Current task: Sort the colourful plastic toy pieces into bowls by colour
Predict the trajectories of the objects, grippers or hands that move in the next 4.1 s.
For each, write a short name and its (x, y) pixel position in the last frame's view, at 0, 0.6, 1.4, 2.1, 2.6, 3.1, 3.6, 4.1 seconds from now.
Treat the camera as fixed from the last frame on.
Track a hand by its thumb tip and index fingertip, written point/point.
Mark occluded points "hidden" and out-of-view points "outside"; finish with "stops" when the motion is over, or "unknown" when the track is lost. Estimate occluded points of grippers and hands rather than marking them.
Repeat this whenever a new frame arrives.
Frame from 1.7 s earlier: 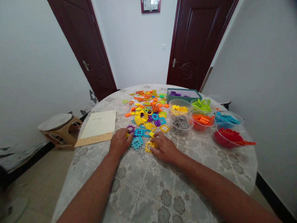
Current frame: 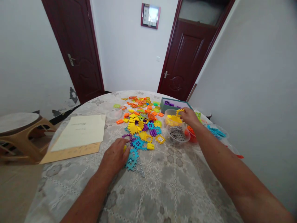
yellow square frame piece: (160, 139) (160, 139) (159, 140) (155, 143) (149, 147) (148, 148) (151, 143) (177, 113)
yellow ridged connector: (151, 146) (151, 146) (125, 152) (123, 151) (130, 149) (141, 154) (145, 150) (174, 117)
left hand: (129, 147)/(130, 142) (131, 154)/(133, 146) (121, 151)/(127, 143) (123, 155)/(126, 146) (133, 154)/(134, 145) (143, 160)/(143, 150) (142, 157)/(142, 145) (135, 151)/(137, 143)
right hand: (182, 112)/(180, 111) (168, 125)/(165, 123) (160, 145)/(160, 140) (153, 147)/(154, 141) (154, 148)/(153, 143) (147, 151)/(146, 149) (147, 153)/(147, 142) (177, 117)/(178, 111)

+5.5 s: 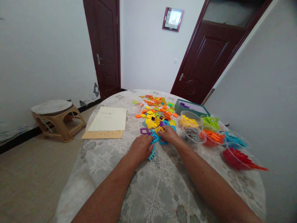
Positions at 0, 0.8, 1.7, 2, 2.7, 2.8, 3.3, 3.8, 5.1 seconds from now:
yellow gear and frame pieces: (159, 129) (156, 136) (190, 117) (196, 115) hidden hidden hidden hidden hidden
large blue gear: (151, 153) (151, 153) (151, 153) (151, 153) (151, 153) (151, 153) (151, 153) (150, 151) (157, 143)
blue square grid piece: (155, 137) (155, 137) (155, 137) (155, 137) (169, 150) (169, 150) (169, 151) (158, 151) (158, 145)
left hand: (152, 146)/(153, 142) (153, 144)/(154, 141) (149, 141)/(151, 138) (142, 151)/(146, 140) (136, 160)/(142, 145) (137, 156)/(143, 141) (139, 144)/(143, 133) (141, 159)/(142, 150) (157, 145)/(157, 142)
right hand: (159, 133)/(160, 133) (158, 137)/(155, 132) (188, 114)/(188, 116) (197, 113)/(198, 111) (167, 153)/(168, 147) (168, 153)/(168, 145) (170, 151)/(168, 146) (159, 156)/(156, 146) (162, 149)/(162, 139)

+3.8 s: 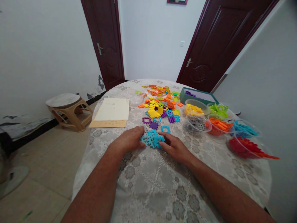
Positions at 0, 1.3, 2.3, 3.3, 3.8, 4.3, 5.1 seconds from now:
large blue gear: (151, 139) (158, 131) (157, 131) (144, 124) (147, 124) (150, 125) (164, 130)
blue square grid piece: (160, 139) (160, 133) (161, 134) (155, 137) (157, 135) (163, 130) (161, 130)
blue square frame piece: (166, 129) (160, 129) (158, 129) (144, 122) (146, 123) (148, 124) (156, 129)
left hand: (143, 146)/(144, 138) (158, 133)/(158, 131) (159, 136)/(160, 128) (146, 124)/(144, 120) (148, 125)/(147, 121) (150, 128)/(150, 121) (161, 135)/(160, 126)
right hand: (160, 144)/(157, 134) (164, 137)/(164, 127) (162, 139)/(162, 128) (157, 144)/(156, 140) (164, 139)/(159, 134) (168, 133)/(168, 132) (160, 137)/(161, 129)

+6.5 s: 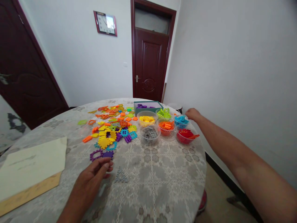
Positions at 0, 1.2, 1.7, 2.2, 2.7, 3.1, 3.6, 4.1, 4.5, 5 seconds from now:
grey triangular piece: (121, 176) (119, 178) (137, 138) (146, 135) hidden hidden hidden hidden hidden hidden
grey square grid piece: hidden (94, 172) (95, 168) (99, 164) (101, 161) (107, 161) (118, 166) (138, 137) (151, 134) (151, 134)
left hand: (111, 162)/(111, 160) (89, 181)/(90, 171) (95, 176)/(94, 163) (99, 173)/(98, 159) (101, 170)/(98, 154) (107, 170)/(103, 153) (117, 173)/(117, 155) (113, 171)/(113, 152) (93, 169)/(95, 158) (98, 171)/(99, 158)

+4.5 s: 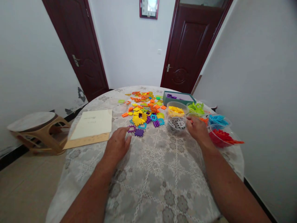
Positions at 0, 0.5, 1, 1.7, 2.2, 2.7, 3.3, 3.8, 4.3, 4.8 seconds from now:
purple square frame piece: (132, 129) (130, 130) (131, 135) (133, 135) (132, 136) (129, 134) (129, 136) (130, 137) (130, 133) (132, 134)
small purple gear: (139, 133) (139, 133) (142, 137) (137, 138) (134, 138) stops
purple ridged connector: (156, 123) (156, 123) (156, 123) (156, 123) (156, 123) (156, 123) (157, 125) (145, 129) (134, 137) (134, 135)
left hand: (130, 137)/(131, 129) (132, 140)/(133, 130) (131, 139)/(133, 138) (136, 135)/(136, 129) (133, 138)/(134, 129) (132, 135)/(130, 127) (129, 139)/(130, 130) (131, 139)/(131, 130) (132, 135)/(129, 127) (133, 133)/(131, 129)
right hand: (188, 121)/(185, 119) (146, 141)/(142, 134) (140, 139)/(141, 132) (138, 135)/(138, 134) (164, 133)/(163, 125) (155, 127)/(156, 119) (157, 129)/(157, 122) (143, 133)/(142, 128) (133, 142)/(130, 133) (132, 142)/(135, 130)

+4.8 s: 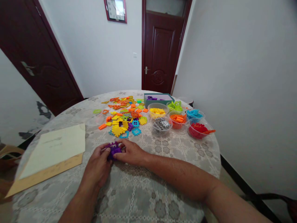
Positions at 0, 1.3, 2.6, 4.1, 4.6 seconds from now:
small purple gear: (114, 152) (157, 97) hidden hidden hidden
purple ridged connector: (116, 149) (158, 96) hidden hidden hidden
small blue gear: (136, 132) (136, 132) (119, 135) (113, 140) (110, 141)
blue toothed frame piece: (124, 135) (124, 135) (123, 140) (122, 143) (120, 143)
left hand: (113, 148)/(110, 144) (126, 148)/(128, 149) (124, 141)/(125, 140) (121, 143)/(122, 136) (118, 144)/(117, 137)
right hand: (113, 158)/(115, 143) (155, 92)/(160, 89) (131, 142)/(129, 132) (128, 142)/(125, 133) (137, 134)/(135, 128)

